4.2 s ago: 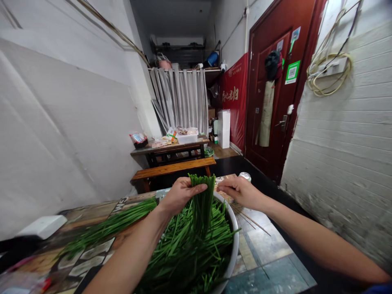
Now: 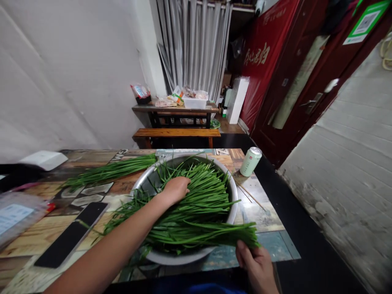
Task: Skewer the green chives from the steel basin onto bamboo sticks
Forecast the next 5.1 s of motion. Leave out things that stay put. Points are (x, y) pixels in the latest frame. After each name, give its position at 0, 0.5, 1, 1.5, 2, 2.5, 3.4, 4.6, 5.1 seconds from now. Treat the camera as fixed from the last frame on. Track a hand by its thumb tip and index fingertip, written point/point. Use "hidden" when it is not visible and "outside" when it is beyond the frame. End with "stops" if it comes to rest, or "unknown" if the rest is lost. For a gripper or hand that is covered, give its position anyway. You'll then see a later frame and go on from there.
bunch of green chives on a bamboo skewer: (196, 234) (195, 228) (198, 229) (203, 217) (204, 221) (203, 221) (201, 221) stops
left hand: (188, 189)/(190, 184) (193, 182)/(195, 179) (205, 186)/(204, 185) (219, 185)/(219, 185) (224, 183)/(225, 180) (225, 188)/(229, 185) (224, 186)/(225, 186) (211, 186)/(213, 186) (210, 184)/(213, 185)
right hand: (238, 241)/(243, 267) (234, 227)/(240, 252) (235, 227)/(240, 253) (235, 207)/(233, 210) (236, 208)/(235, 214) (236, 210)/(234, 214) (234, 210)/(234, 216) (237, 218)/(234, 217) (236, 217)/(234, 218)

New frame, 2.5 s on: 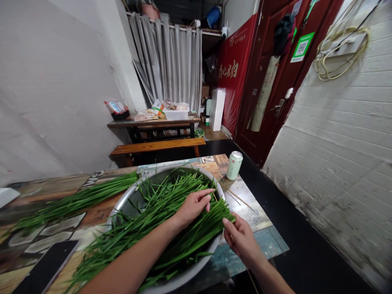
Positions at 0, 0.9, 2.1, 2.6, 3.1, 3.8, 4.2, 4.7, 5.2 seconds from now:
left hand: (212, 197)/(215, 193) (211, 195)/(212, 194) (199, 197)/(201, 196) (198, 195)/(201, 196) (207, 194)/(207, 193) (207, 194)/(206, 194) (204, 188)/(205, 190) (205, 190)/(206, 189) (205, 191)/(207, 189)
right hand: (223, 217)/(223, 222) (222, 218)/(223, 224) (225, 225)/(224, 225) (224, 224)/(224, 226) (223, 218)/(223, 221) (222, 217)/(222, 220) (218, 210)/(218, 211) stops

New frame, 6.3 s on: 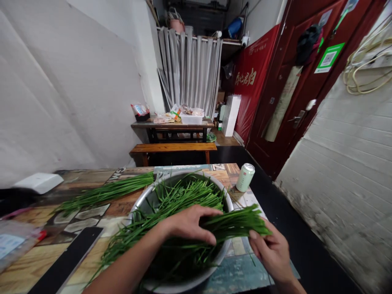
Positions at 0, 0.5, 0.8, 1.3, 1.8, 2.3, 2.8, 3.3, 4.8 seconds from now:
bunch of green chives on a bamboo skewer: (208, 229) (198, 226) (198, 222) (197, 224) (199, 224) (198, 223) stops
right hand: (249, 231)/(249, 223) (227, 201)/(229, 210) (225, 193)/(227, 199) (224, 195)/(227, 201) (228, 199)/(230, 206) (227, 200)/(230, 207) (223, 195)/(225, 201) stops

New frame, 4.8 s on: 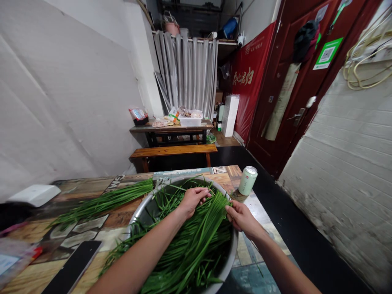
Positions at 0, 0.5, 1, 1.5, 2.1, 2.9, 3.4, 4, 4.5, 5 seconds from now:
bunch of green chives on a bamboo skewer: (201, 233) (200, 233) (199, 238) (205, 246) (210, 240) (209, 235) stops
left hand: (210, 191)/(211, 191) (215, 199)/(216, 198) (219, 208)/(222, 209) (193, 234)/(192, 236) (211, 207)/(212, 208) (222, 196)/(223, 194) (220, 196)/(221, 192) (218, 201)/(220, 199) (211, 210)/(212, 210) (211, 199)/(213, 202)
right hand: (224, 205)/(227, 210) (225, 206)/(228, 211) (230, 208)/(231, 213) (247, 221)/(249, 231) (245, 218)/(247, 226) (239, 212)/(242, 219) (238, 212)/(241, 220) (238, 213)/(241, 220) (241, 218)/(243, 225) (235, 212)/(239, 218)

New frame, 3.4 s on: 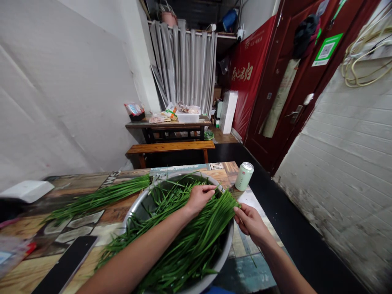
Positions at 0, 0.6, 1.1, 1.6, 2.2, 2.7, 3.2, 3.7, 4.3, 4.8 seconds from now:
left hand: (216, 191)/(217, 188) (213, 196)/(216, 194) (207, 205)/(207, 205) (207, 195)/(209, 197) (213, 190)/(215, 190) (214, 191)/(216, 190) (214, 191)/(217, 192) (206, 196)/(210, 191) (207, 192)/(210, 196) (210, 189)/(214, 188)

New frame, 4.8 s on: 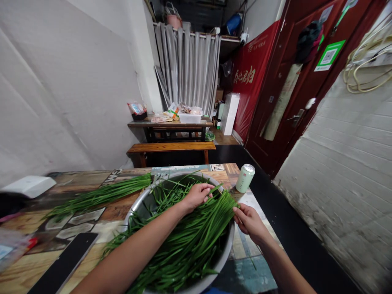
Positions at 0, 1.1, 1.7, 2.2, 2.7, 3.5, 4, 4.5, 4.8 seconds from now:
left hand: (212, 189)/(216, 188) (215, 188)/(216, 192) (215, 189)/(217, 192) (214, 189)/(216, 191) (215, 189)/(217, 192) (217, 199)/(222, 201) (207, 205)/(210, 202) (205, 201)/(209, 198) (206, 194)/(207, 195)
right hand: (233, 207)/(236, 214) (232, 207)/(236, 214) (232, 207)/(235, 213) (232, 207)/(235, 214) (231, 207)/(235, 214) (233, 208)/(235, 215) (239, 215)/(241, 223) (237, 214)/(240, 220) (235, 212)/(237, 218)

